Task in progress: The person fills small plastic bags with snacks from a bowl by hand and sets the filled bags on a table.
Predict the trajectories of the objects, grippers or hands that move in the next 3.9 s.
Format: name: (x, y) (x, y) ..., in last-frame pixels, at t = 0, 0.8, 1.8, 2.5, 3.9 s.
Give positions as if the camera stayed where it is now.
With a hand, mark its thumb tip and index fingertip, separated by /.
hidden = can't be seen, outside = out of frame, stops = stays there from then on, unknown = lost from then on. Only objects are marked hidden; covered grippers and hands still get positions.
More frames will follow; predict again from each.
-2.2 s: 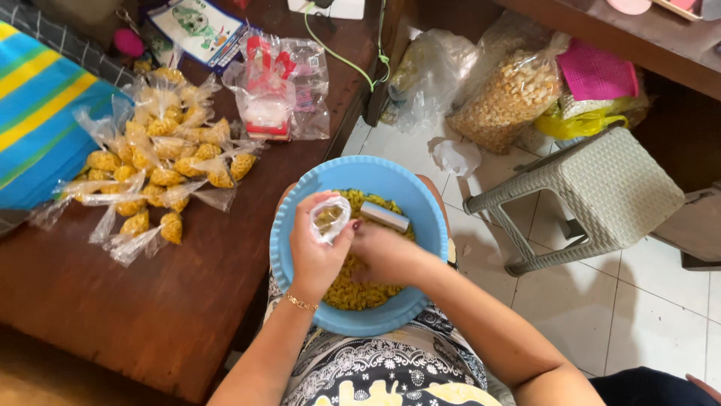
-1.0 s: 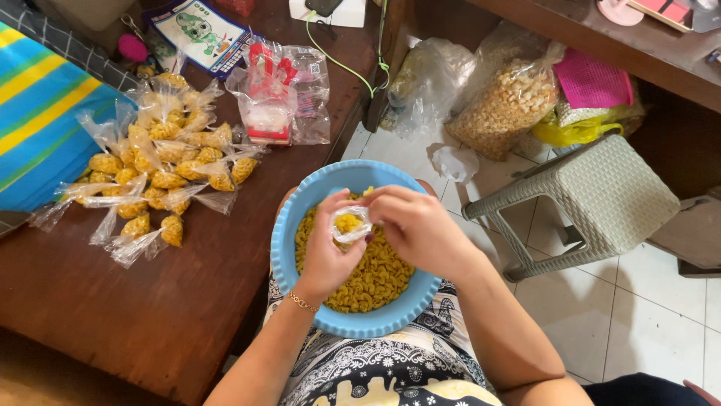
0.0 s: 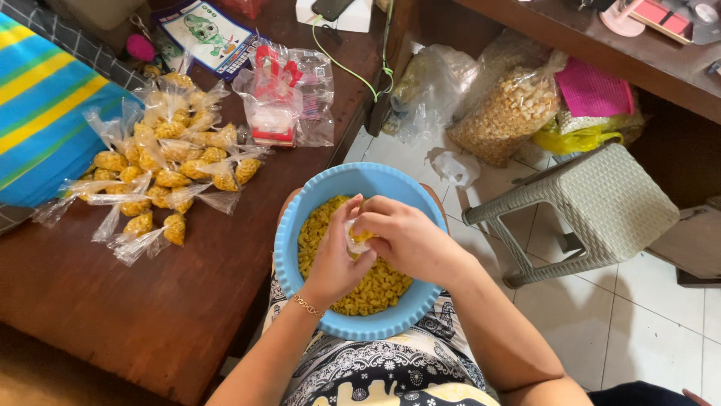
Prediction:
small clear plastic snack bag: (358, 237) (355, 231) (368, 234) (362, 234) (358, 221)
left hand: (371, 244)/(356, 192) (366, 249)/(338, 190) (365, 245)/(367, 219) (371, 245)/(360, 221) (363, 239)/(351, 209)
right hand: (370, 241)/(362, 234) (397, 222)/(372, 226) (373, 221)/(360, 226) (382, 271)/(364, 262) (382, 229)/(382, 228)

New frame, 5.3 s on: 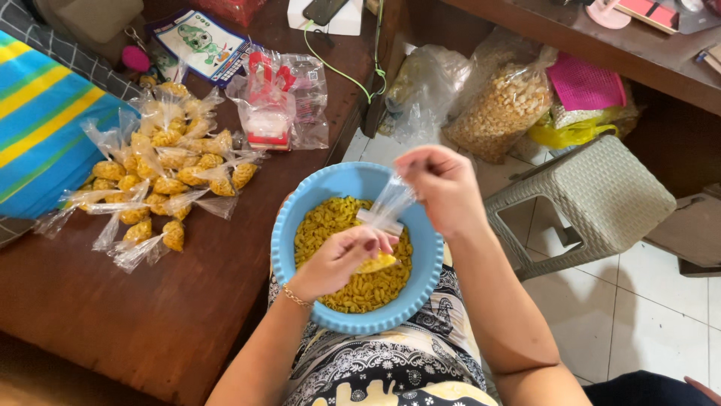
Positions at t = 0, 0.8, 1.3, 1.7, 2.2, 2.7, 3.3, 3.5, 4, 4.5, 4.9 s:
small clear plastic snack bag: (379, 239) (344, 226) (342, 225) (335, 225) (333, 219) (365, 255) (336, 195) (370, 208) (368, 219) (353, 225) (360, 233)
left hand: (376, 242)/(380, 264) (340, 216)/(346, 232) (331, 212)/(344, 211) (325, 205)/(337, 205) (320, 204)/(332, 199) (363, 227)/(375, 247) (326, 209)/(335, 217) (357, 222)/(363, 233) (349, 237)/(371, 217) (348, 224)/(345, 220) (352, 228)/(349, 225)
right hand: (394, 180)/(390, 170) (381, 187)/(398, 173) (355, 216)/(345, 232) (326, 247)/(333, 211) (356, 234)/(358, 212) (356, 230)/(344, 217) (380, 224)/(367, 231) (383, 223)/(370, 230) (373, 210)/(381, 196) (364, 219)/(370, 223) (362, 217)/(368, 211)

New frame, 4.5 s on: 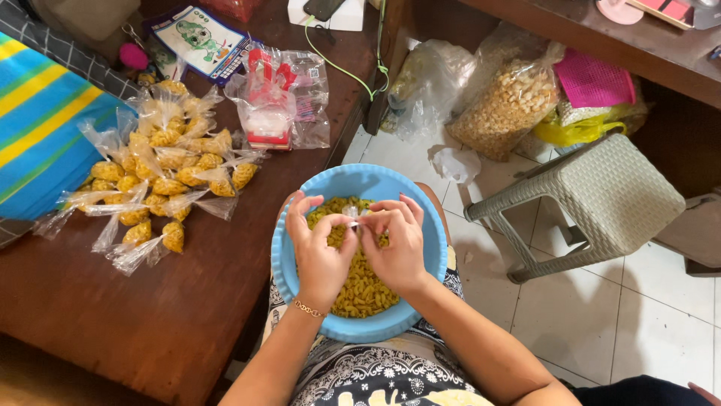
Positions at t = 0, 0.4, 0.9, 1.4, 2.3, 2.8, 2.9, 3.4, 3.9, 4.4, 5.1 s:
small clear plastic snack bag: (354, 228) (362, 235) (365, 251) (375, 240) (168, 172) (198, 195) stops
small clear plastic snack bag: hidden hidden hidden hidden hidden (368, 218) (355, 218) (362, 218) (339, 213) (355, 208) (366, 232)
folded bundle of empty plastic bags: (378, 226) (378, 226) (378, 226) (378, 226) (370, 226) (367, 222) (354, 220) (361, 220) stops
left hand: (349, 227)/(346, 224) (353, 230)/(350, 228) (352, 236)/(367, 224) (378, 228)/(384, 240) (159, 166)/(153, 163) (353, 221)/(341, 188) (360, 234)/(343, 185) (340, 213)/(352, 220) (286, 218)/(292, 220) (317, 212)/(296, 197) (382, 252)/(368, 232)
right hand: (365, 223)/(371, 227) (363, 220)/(369, 214) (370, 217)/(358, 216) (405, 172)/(405, 181) (383, 234)/(387, 227) (385, 228)/(391, 227) (377, 225)/(377, 228) (384, 209)/(401, 208) (390, 206)/(407, 192) (399, 191)/(396, 212) (365, 238)/(378, 233)

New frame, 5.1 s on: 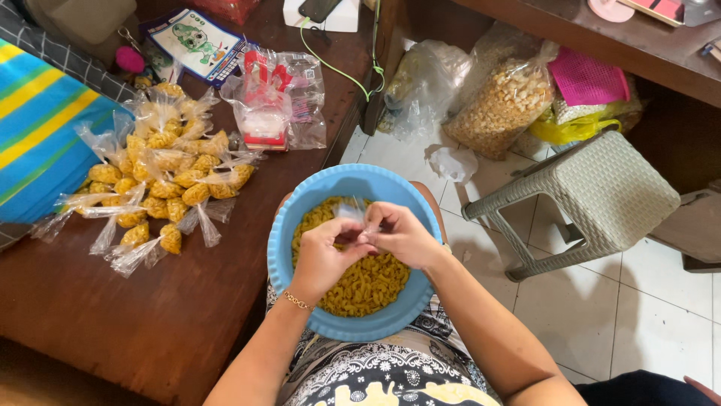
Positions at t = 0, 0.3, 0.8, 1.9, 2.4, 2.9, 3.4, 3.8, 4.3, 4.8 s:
small clear plastic snack bag: (360, 229) (360, 226) (353, 220) (366, 220) (361, 224) (360, 224) (350, 228) (348, 240) (334, 221) (343, 221)
left hand: (376, 248)/(362, 228) (369, 244)/(366, 238) (332, 227)/(327, 229) (359, 237)/(361, 233) (349, 236)/(343, 237) (346, 235)/(340, 237) (341, 229)/(351, 216) (357, 249)/(361, 201) (352, 230)/(334, 201) (350, 230)/(342, 203)
right hand: (359, 234)/(372, 230) (356, 247)/(376, 238) (361, 237)/(373, 235) (368, 222)/(384, 216) (372, 232)/(377, 220) (380, 224)/(386, 219) (362, 230)/(351, 234) (346, 241)/(358, 239) (370, 249)/(366, 248) (361, 243)/(353, 243)

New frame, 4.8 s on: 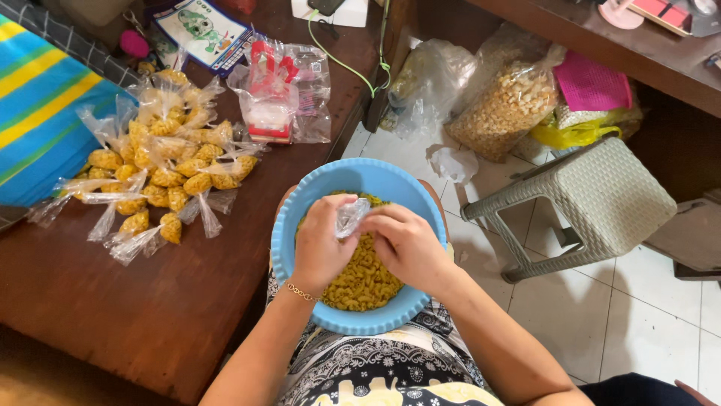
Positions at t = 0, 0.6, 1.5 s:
left hand: (358, 226)/(351, 199) (358, 242)/(364, 202) (365, 231)/(348, 194)
right hand: (369, 240)/(362, 240) (359, 247)/(372, 256) (379, 258)/(359, 257)

